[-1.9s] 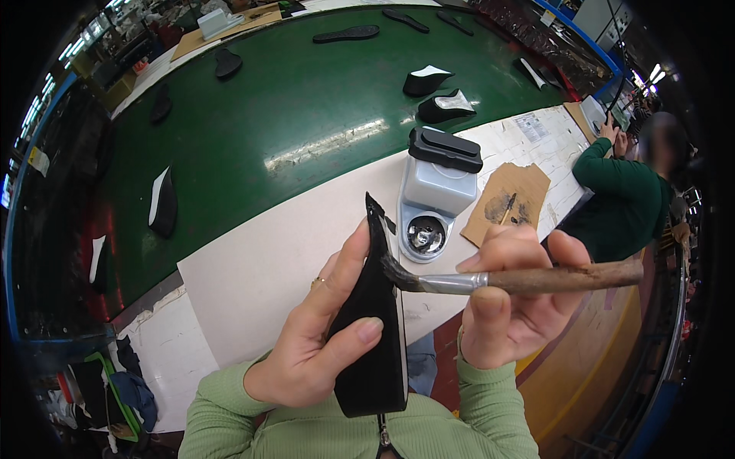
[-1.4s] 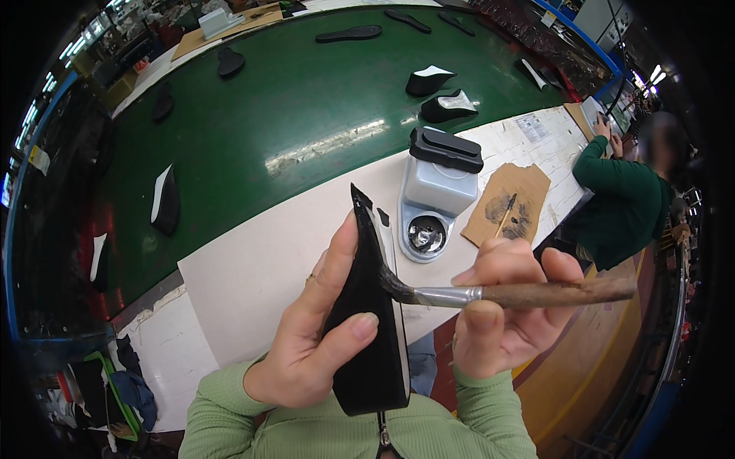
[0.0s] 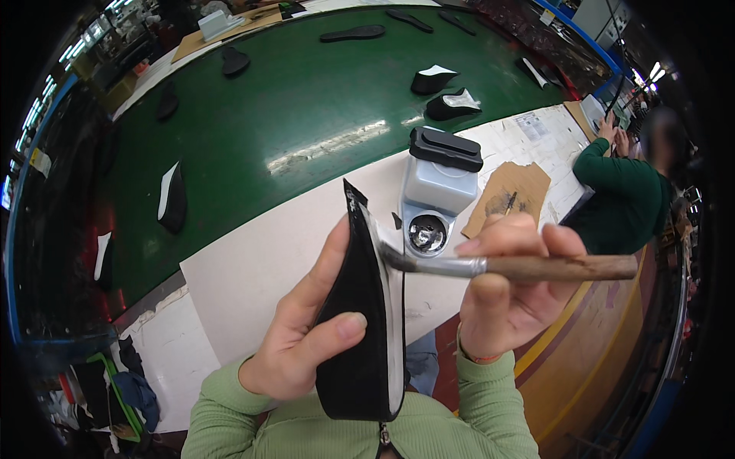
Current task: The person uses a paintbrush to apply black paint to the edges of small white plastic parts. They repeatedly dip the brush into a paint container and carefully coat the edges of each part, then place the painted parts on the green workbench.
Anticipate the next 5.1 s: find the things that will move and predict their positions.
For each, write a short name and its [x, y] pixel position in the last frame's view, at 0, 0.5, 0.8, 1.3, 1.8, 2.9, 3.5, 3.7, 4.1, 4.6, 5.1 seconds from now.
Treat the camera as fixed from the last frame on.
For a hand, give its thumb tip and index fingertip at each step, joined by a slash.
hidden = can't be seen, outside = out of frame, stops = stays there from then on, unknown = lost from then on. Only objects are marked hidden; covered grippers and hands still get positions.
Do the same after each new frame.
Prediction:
wooden-handled paintbrush: [509, 267] [495, 271] [494, 289] [475, 224] [467, 222] [491, 268] [483, 272] [481, 274] [479, 280] [478, 287] [477, 299]
black and white wedge heel: [363, 312] [357, 298] [357, 295] [325, 274] [333, 276] [362, 293] [354, 283] [352, 279] [347, 275] [341, 271] [334, 263]
left hand: [355, 321]/[343, 220] [353, 307]/[333, 212] [350, 305]/[329, 210] [305, 256]/[332, 248] [322, 265]/[335, 243] [360, 310]/[364, 250] [352, 305]/[346, 240] [349, 302]/[342, 238] [345, 300]/[335, 234] [339, 296]/[331, 229] [331, 286]/[324, 221]
right hand: [465, 290]/[557, 220] [455, 292]/[537, 217] [444, 313]/[520, 235] [466, 227]/[486, 203] [451, 230]/[462, 211] [464, 286]/[530, 226] [453, 288]/[521, 224] [450, 287]/[517, 223] [449, 297]/[515, 229] [447, 304]/[510, 233] [441, 321]/[506, 250]

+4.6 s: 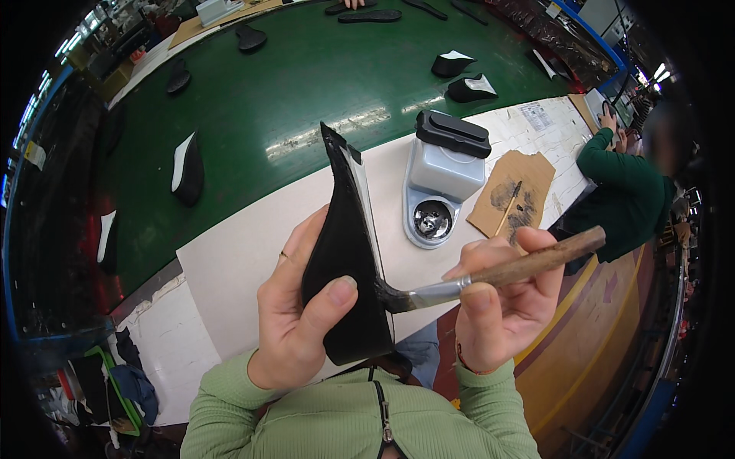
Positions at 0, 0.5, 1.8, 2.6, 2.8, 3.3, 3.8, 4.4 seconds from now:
wooden-handled paintbrush: [494, 277] [493, 290] [491, 358] [450, 401] [444, 407] [499, 266] [472, 205] [464, 229]
black and white wedge heel: [348, 258] [341, 249] [342, 260] [348, 297] [347, 301] [326, 301] [290, 269] [324, 286]
left hand: [347, 285]/[337, 213] [338, 274]/[329, 205] [331, 245]/[340, 197] [337, 262]/[367, 260] [335, 266]/[370, 266] [310, 273]/[344, 267] [286, 309]/[270, 253] [333, 323]/[295, 224]
right hand: [461, 294]/[526, 222] [455, 312]/[523, 240] [417, 370]/[511, 337] [407, 390]/[450, 416] [397, 402]/[453, 429] [467, 273]/[526, 209] [461, 212]/[477, 188] [475, 228]/[465, 184]

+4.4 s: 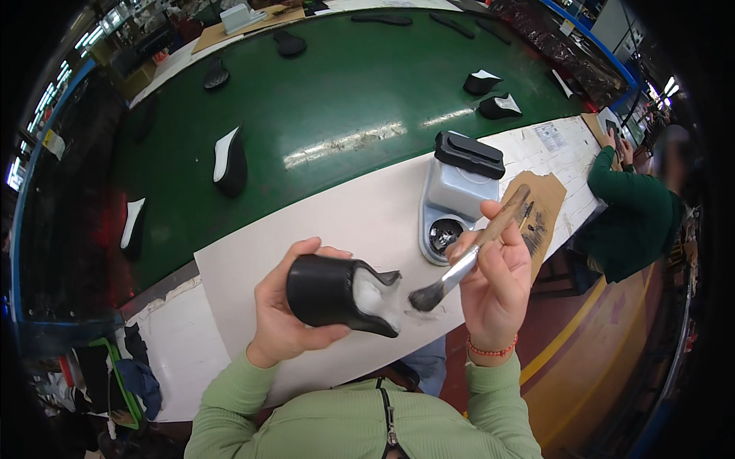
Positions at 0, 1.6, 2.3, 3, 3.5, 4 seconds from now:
wooden-handled paintbrush: [477, 247] [531, 338] [528, 349] [519, 354] [505, 369] [494, 229]
black and white wedge heel: [342, 295] [352, 316] [359, 308] [372, 314] [367, 312] [346, 316]
left hand: [348, 331]/[318, 235] [380, 351]/[337, 263] [379, 350]/[336, 247] [377, 343]/[353, 251] [366, 328]/[350, 247] [317, 275]/[346, 270]
right hand: [487, 246]/[479, 204] [464, 357]/[571, 294] [439, 348]/[557, 325] [432, 356]/[536, 336] [441, 376]/[521, 346] [485, 232]/[501, 211]

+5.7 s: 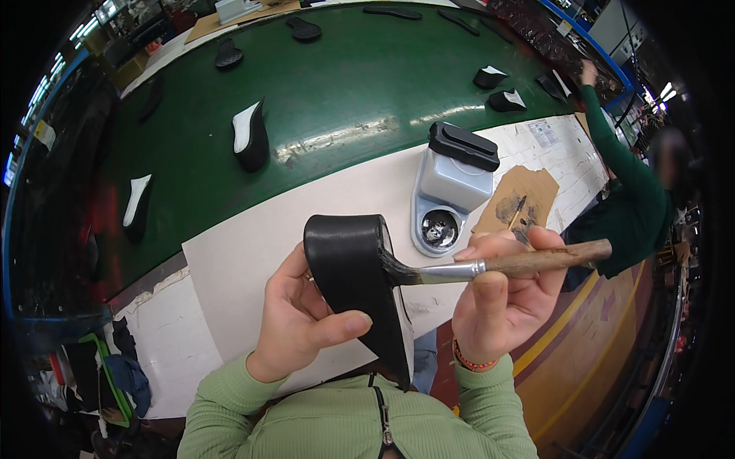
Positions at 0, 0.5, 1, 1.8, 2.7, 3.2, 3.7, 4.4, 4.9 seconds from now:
wooden-handled paintbrush: [503, 264] [498, 272] [497, 275] [496, 284] [496, 258] [498, 266] [497, 279] [500, 297] [512, 299]
black and white wedge heel: [358, 283] [350, 279] [345, 275] [335, 267] [338, 262] [332, 257] [326, 251] [317, 243] [318, 238]
left hand: [369, 320]/[348, 236] [363, 316]/[336, 232] [357, 310]/[334, 228] [339, 298]/[320, 223] [345, 291]/[320, 211] [338, 286]/[313, 209] [326, 277]/[300, 202] [301, 260]/[287, 200] [288, 233]/[293, 203]
right hand: [476, 282]/[541, 225] [461, 287]/[535, 229] [457, 292]/[530, 227] [469, 308]/[518, 228] [477, 272]/[528, 201] [471, 285]/[524, 211] [460, 296]/[519, 227] [457, 317]/[517, 247] [489, 305]/[527, 248]

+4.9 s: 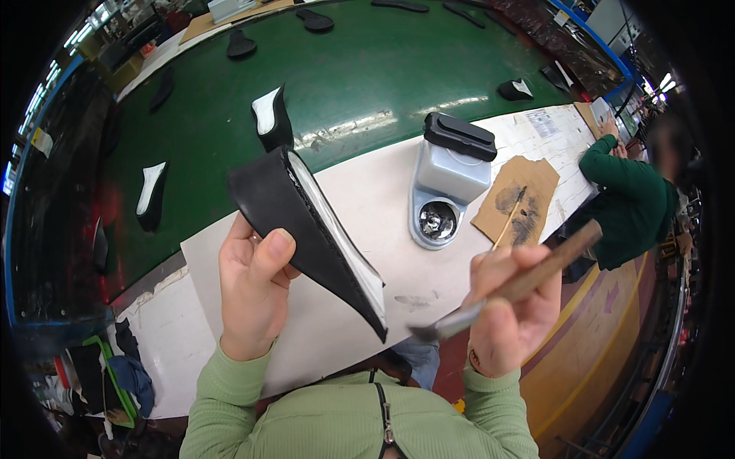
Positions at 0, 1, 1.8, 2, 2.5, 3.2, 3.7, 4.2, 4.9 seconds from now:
wooden-handled paintbrush: [510, 293] [447, 242] [474, 267] [473, 268] [478, 277] [492, 315] [487, 353] [510, 230] [444, 357]
black and white wedge heel: [310, 233] [340, 239] [317, 235] [313, 233] [312, 232] [315, 232] [323, 232] [359, 285] [326, 262]
left hand: [278, 229]/[285, 199] [326, 244]/[338, 218] [321, 250]/[315, 202] [318, 246]/[309, 200] [313, 239]/[306, 198] [300, 225]/[309, 205] [295, 217]/[319, 206] [321, 249]/[366, 225] [297, 227]/[341, 195]
right hand: [486, 299]/[525, 239] [446, 251]/[451, 210] [461, 282]/[495, 220] [461, 284]/[494, 219] [461, 298]/[498, 228] [445, 334]/[513, 281] [427, 363]/[503, 328] [485, 250]/[539, 190] [394, 369]/[440, 375]

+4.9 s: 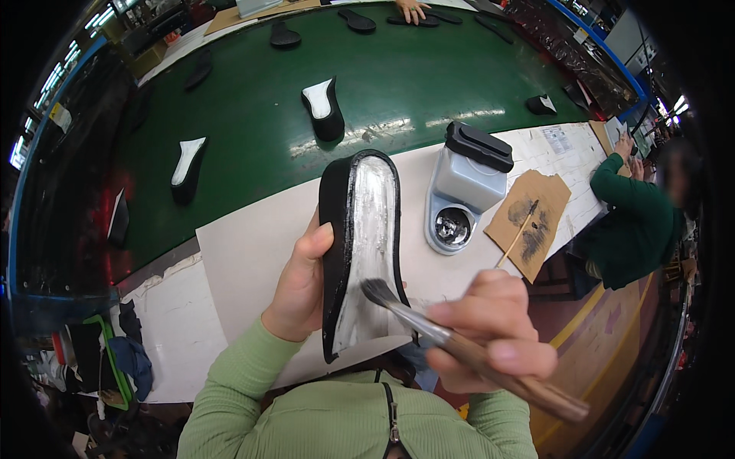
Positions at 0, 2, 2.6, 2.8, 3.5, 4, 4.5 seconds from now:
wooden-handled paintbrush: [462, 348] [505, 272] [501, 268] [502, 267] [508, 257] [471, 236] [557, 277]
black and white wedge heel: [362, 247] [412, 87] [432, 85] [443, 97] stops
black and white wedge heel: [188, 168] [188, 168] [188, 168] [188, 168] [215, 156] [323, 219] [380, 285]
left hand: [325, 218]/[365, 193] [381, 107]/[364, 87] [410, 85]/[422, 84] [400, 91]/[399, 87] [214, 155]/[201, 153] [311, 206]/[334, 193] [374, 285]/[400, 263]
right hand: [411, 360]/[458, 363] [523, 265]/[522, 250] [519, 264]/[519, 248] [519, 264]/[520, 248] [516, 261]/[517, 248] [483, 239]/[484, 226] [553, 274]/[560, 274]

